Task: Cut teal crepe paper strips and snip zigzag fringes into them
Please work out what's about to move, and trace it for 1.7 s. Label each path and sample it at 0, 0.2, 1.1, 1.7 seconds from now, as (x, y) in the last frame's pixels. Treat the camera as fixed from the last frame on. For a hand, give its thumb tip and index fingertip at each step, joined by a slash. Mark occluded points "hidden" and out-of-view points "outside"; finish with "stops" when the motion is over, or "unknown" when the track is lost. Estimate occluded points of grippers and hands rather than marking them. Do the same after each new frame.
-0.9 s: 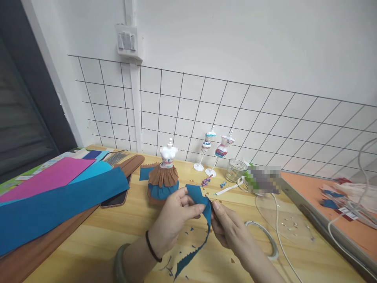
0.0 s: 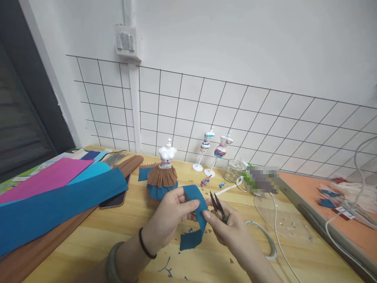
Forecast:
teal crepe paper strip with zigzag edge: (199, 211) (198, 214) (197, 222) (196, 223)
small dark thread snips: (219, 208) (217, 211) (208, 216) (208, 216)
left hand: (203, 200)/(204, 197) (201, 198)/(204, 201) (207, 213)/(206, 201) (205, 215)/(201, 206)
right hand: (205, 208)/(204, 209) (200, 214)/(205, 219) (208, 207)/(214, 231) (208, 208)/(210, 232)

